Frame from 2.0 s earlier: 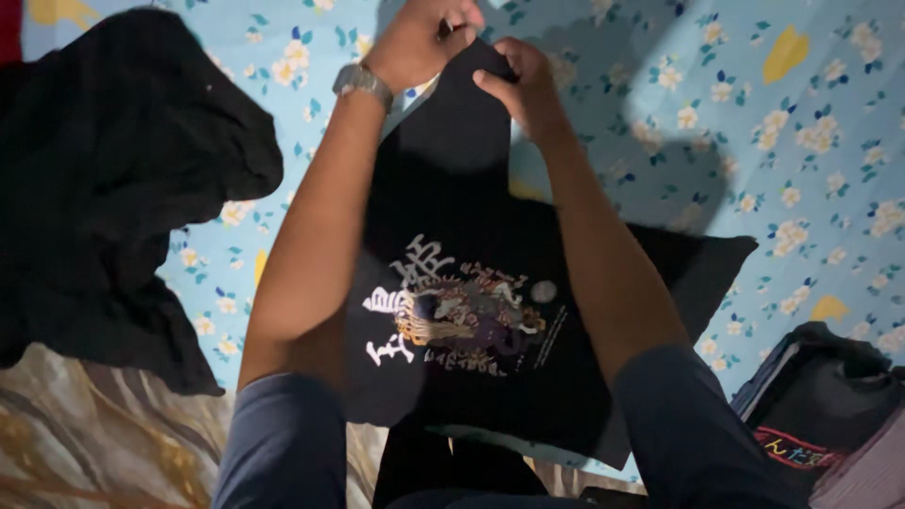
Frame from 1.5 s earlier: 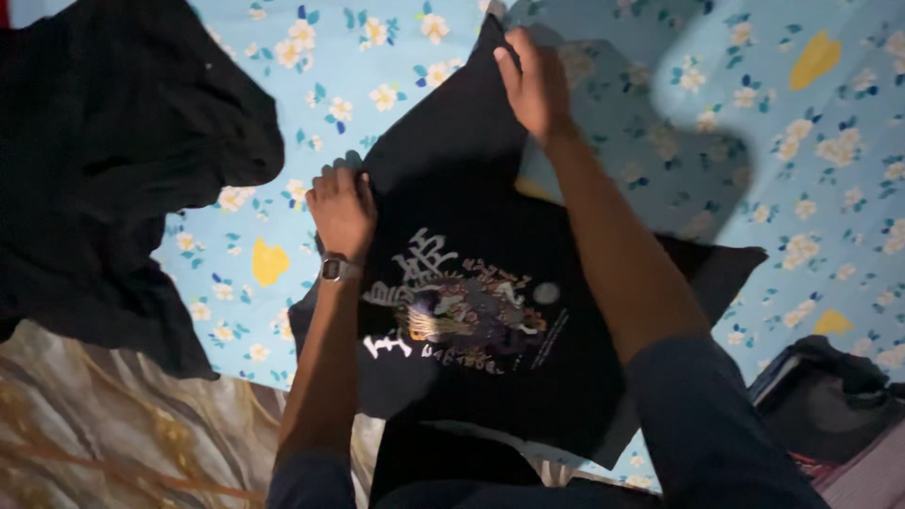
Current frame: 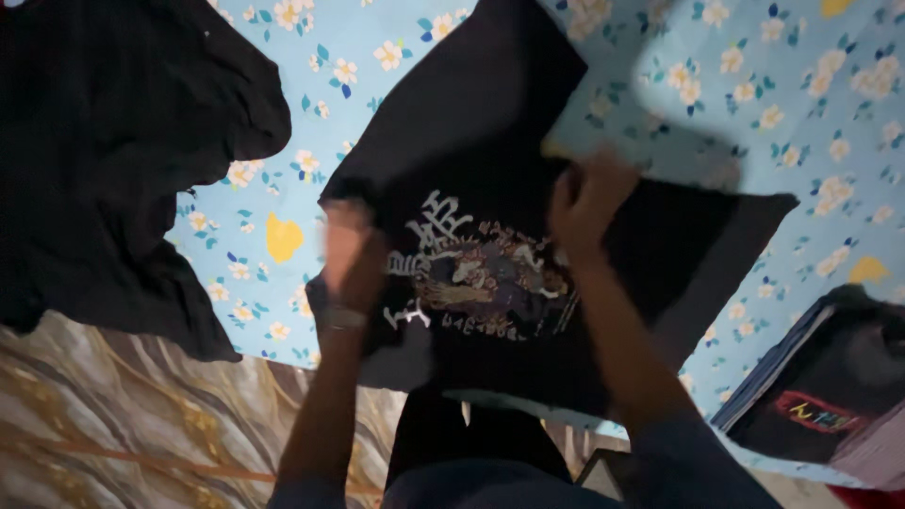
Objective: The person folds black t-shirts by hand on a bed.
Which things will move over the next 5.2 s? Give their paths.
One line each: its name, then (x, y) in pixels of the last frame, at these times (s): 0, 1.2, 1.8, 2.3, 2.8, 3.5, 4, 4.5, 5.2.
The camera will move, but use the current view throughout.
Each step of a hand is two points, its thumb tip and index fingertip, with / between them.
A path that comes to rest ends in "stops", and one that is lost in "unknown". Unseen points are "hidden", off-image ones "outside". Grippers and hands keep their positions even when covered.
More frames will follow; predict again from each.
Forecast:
black t-shirt with colorful graphic: (502, 276) (542, 242) (540, 215) (529, 208) (541, 221) (565, 218) (564, 221) (560, 216) (570, 220)
left hand: (374, 229)/(363, 208) (405, 285)/(388, 253) (340, 304)/(317, 291) (382, 333)/(375, 329) (367, 355)/(360, 368) (371, 295)/(355, 286) (353, 293)/(348, 295) (403, 314)/(401, 311) (401, 282)/(381, 272)
right hand: (565, 175)/(589, 152) (706, 278)/(750, 265) (693, 336)/(704, 316) (686, 356)/(687, 339) (722, 348)/(722, 336) (735, 321)/(750, 312) (740, 333)/(755, 325) (677, 310)/(675, 316) (491, 290)/(492, 277)

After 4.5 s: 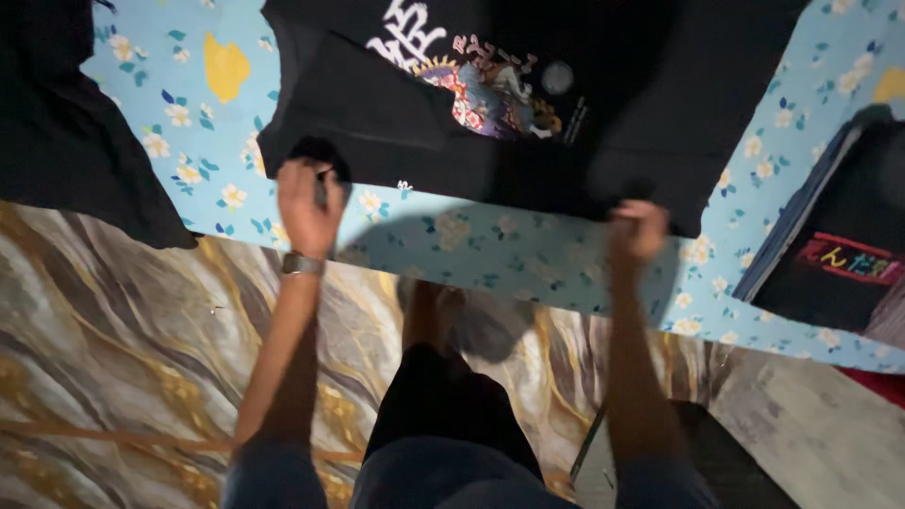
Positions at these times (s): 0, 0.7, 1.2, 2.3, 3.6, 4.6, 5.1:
black t-shirt with colorful graphic: (516, 102) (523, 103) (524, 104) (499, 52) (512, 104) (505, 90) (511, 88)
left hand: (330, 174)/(327, 169) (331, 144)/(308, 126) (379, 140)/(373, 130) outside outside (401, 191)/(411, 176) (391, 131)/(386, 119)
right hand: (630, 210)/(627, 213) (435, 171)/(439, 161) (444, 154)/(441, 133) outside (506, 3)/outside (491, 150)/(495, 151) (496, 99)/(501, 87)

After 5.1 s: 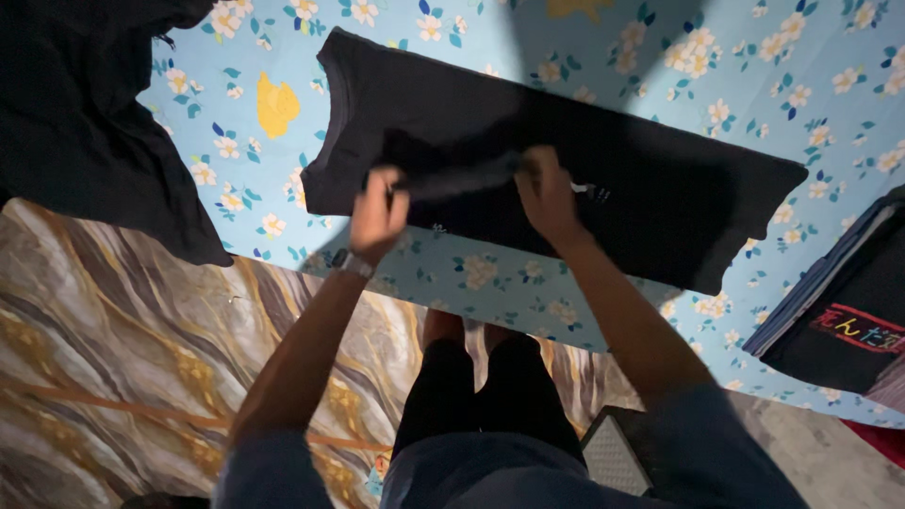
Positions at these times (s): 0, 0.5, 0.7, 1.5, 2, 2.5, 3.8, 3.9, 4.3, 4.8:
black t-shirt with colorful graphic: (534, 170) (550, 179) (550, 179) (550, 179) (540, 207) (573, 203) (477, 159) (462, 155) (463, 149) (468, 148)
left hand: (409, 195)/(405, 182) (423, 168)/(414, 149) (424, 153)/(413, 117) (587, 268)/(593, 219) (661, 291)/(673, 266) (723, 301)/(713, 266) (604, 245)/(599, 224) (591, 250)/(581, 229) (651, 255)/(652, 227) (668, 253)/(654, 235)
right hand: (517, 169)/(523, 157) (601, 190)/(606, 184) (701, 205)/(715, 197) (693, 273)/(719, 266) (691, 301)/(674, 285) (732, 251)/(709, 229) (665, 230)/(676, 220) (666, 219)/(677, 208) (679, 188)/(708, 180) (708, 228)/(690, 201)

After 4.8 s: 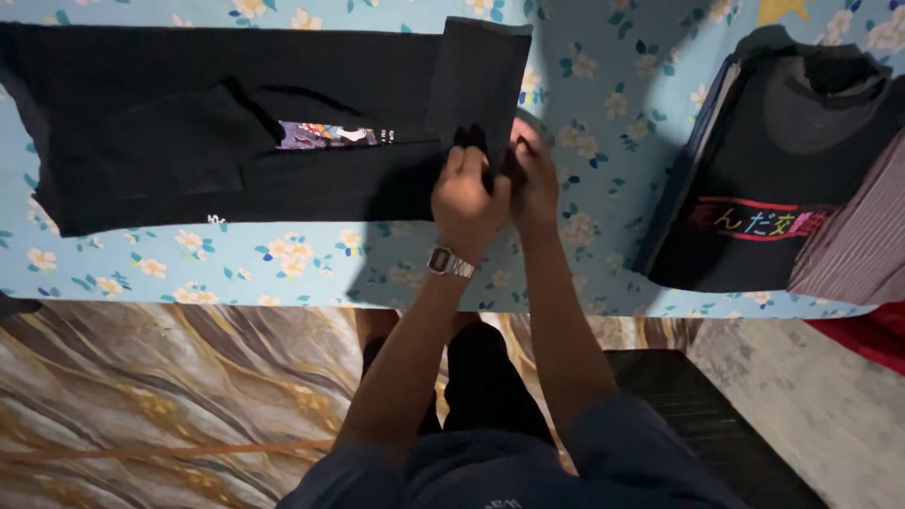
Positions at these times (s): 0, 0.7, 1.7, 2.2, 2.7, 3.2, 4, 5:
black t-shirt with colorful graphic: (283, 127) (315, 141) (333, 125) (341, 145) (341, 145) (352, 149) (413, 249) (673, 90)
left hand: (501, 177)/(482, 163) (523, 144)/(506, 87) (127, 151)/(169, 111) (230, 142)/(202, 102) (266, 137)/(215, 87) (295, 163)/(255, 124) (391, 216)/(412, 189) unknown
right hand: (529, 140)/(514, 116) (545, 143)/(522, 108) (143, 160)/(163, 104) (292, 146)/(300, 102) (383, 202)/(393, 158) (413, 158)/(440, 123) (399, 415)/(384, 406) (807, 237)/(765, 190)

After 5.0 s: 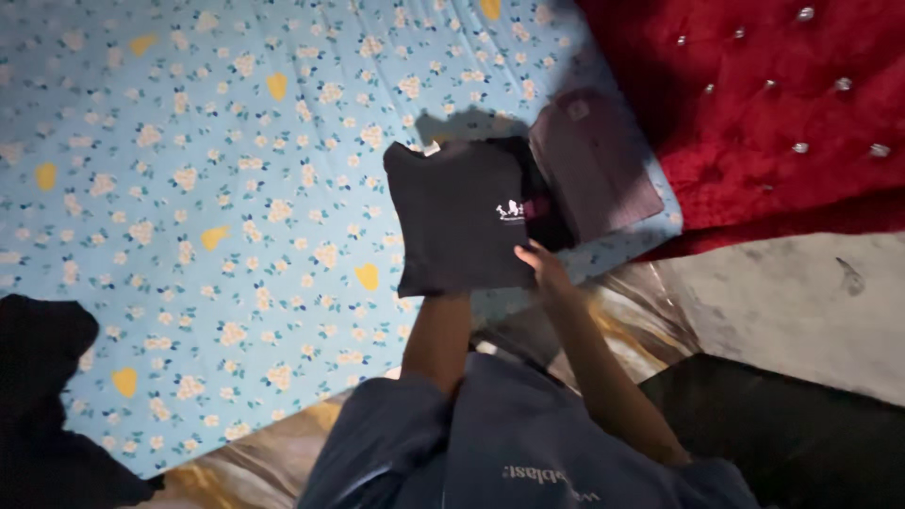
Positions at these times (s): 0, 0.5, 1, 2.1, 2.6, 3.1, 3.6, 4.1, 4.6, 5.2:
black t-shirt with colorful graphic: (460, 219) (422, 167) (411, 113) (428, 124) (435, 128) (432, 125) (420, 130) (421, 142) stops
left hand: (437, 167)/(467, 148) (373, 93)/(396, 77) (362, 56)/(379, 40) (396, 163)/(400, 162) (403, 164)/(407, 170) (394, 167)/(393, 171) (342, 81)/(345, 87) (354, 80)/(341, 65) (420, 103)/(401, 80) (412, 196)/(384, 180)
right hand: (517, 247)/(506, 238) (478, 168)/(477, 160) (477, 123)/(464, 100) (480, 124)/(478, 120) (488, 130)/(488, 127) (478, 135)/(478, 134) (432, 56)/(435, 50) (427, 73)/(427, 57) (454, 179)/(444, 147) (432, 181)/(424, 152)

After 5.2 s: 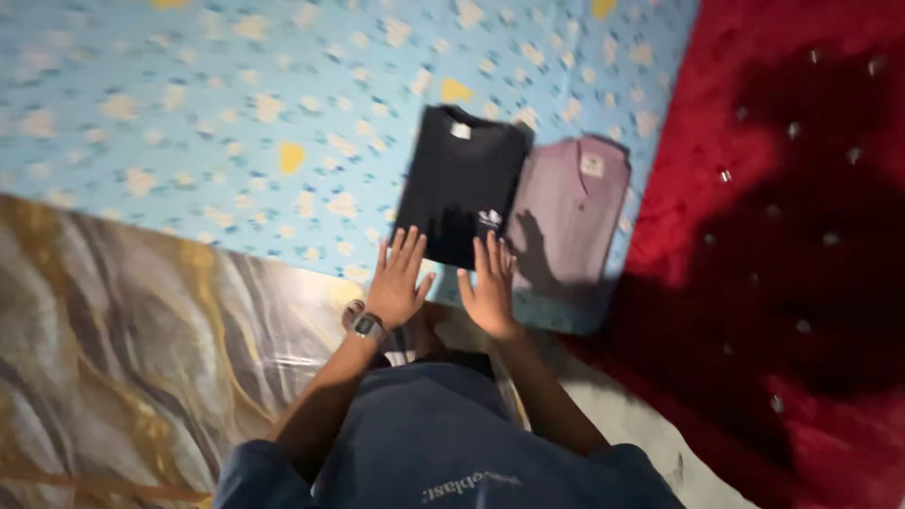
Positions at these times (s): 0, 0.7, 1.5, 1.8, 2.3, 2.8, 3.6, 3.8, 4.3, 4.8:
left hand: (432, 275)/(421, 236) (142, 395)/(98, 371) (147, 451)/(109, 451) (148, 412)/(115, 405) (90, 310)/(78, 302) (55, 294)/(54, 289) (91, 229)/(62, 204) (84, 235)/(70, 217) outside (24, 230)/(16, 216)
right hand: (461, 272)/(479, 240) (186, 358)/(167, 322) (149, 382)/(118, 364) (171, 352)/(144, 336) (177, 247)/(187, 243) (161, 183)/(177, 171) (76, 149)/(99, 166) (17, 127)/(52, 152) outside/(21, 145) (58, 142)/(60, 110)

